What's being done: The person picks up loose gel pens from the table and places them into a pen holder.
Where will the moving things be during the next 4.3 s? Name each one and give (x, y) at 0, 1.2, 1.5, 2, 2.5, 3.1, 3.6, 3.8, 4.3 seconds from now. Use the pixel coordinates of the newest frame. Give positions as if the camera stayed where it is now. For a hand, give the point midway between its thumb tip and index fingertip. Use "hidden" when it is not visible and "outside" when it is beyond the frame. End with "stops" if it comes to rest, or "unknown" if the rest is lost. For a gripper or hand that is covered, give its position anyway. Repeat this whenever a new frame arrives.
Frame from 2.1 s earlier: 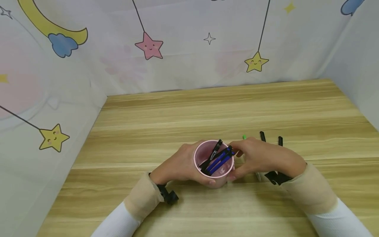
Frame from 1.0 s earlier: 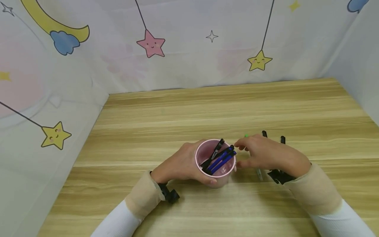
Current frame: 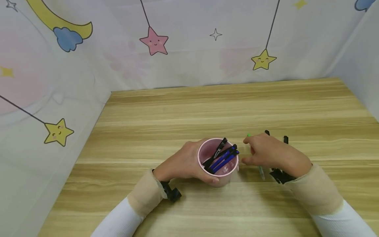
green gel pen: (256, 157) (256, 157) (256, 157) (257, 157) (255, 154) (251, 147) (249, 144) (248, 142) (246, 135)
right hand: (238, 151) (247, 153) (248, 152) (249, 150) (243, 139) (240, 133) (239, 129) (239, 126) (240, 121)

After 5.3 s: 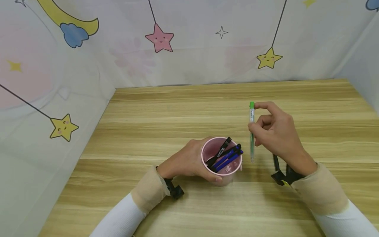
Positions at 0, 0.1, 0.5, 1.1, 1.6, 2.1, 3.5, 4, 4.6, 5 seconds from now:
green gel pen: (252, 132) (252, 131) (253, 131) (252, 129) (253, 127) (250, 133) (224, 168) stops
right hand: (246, 116) (247, 115) (247, 114) (248, 113) (251, 110) (247, 121) (237, 134) (235, 135) (233, 139) (233, 139)

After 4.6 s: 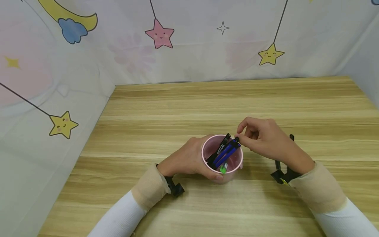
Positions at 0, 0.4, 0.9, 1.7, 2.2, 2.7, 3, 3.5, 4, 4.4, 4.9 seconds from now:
right hand: (235, 136) (235, 137) (235, 137) (237, 136) (238, 135) (238, 135) (237, 135) (239, 135) (241, 134) (244, 134) (245, 133)

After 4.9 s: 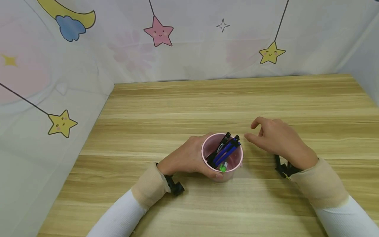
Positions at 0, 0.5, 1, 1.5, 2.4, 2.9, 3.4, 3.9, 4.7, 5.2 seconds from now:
right hand: (244, 133) (246, 132) (248, 132) (252, 131) (260, 132) (265, 139) (270, 141) (272, 140) (268, 137) (266, 131)

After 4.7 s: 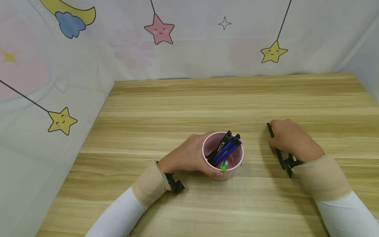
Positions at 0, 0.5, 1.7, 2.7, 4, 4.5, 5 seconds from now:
black gel pen: (276, 146) (275, 145) (269, 142) (264, 141) (258, 142) (255, 141) (254, 140)
right hand: (269, 137) (266, 132) (259, 128) (254, 127) (248, 128) (246, 127) (245, 126)

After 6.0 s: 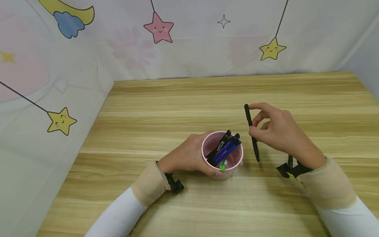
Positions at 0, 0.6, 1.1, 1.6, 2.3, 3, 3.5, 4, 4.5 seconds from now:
black gel pen: (252, 133) (252, 131) (252, 129) (252, 126) (252, 123) (251, 124) (248, 124) (241, 132) (238, 137)
right hand: (245, 118) (246, 117) (247, 114) (248, 110) (251, 108) (251, 107) (250, 113) (245, 122) (241, 127)

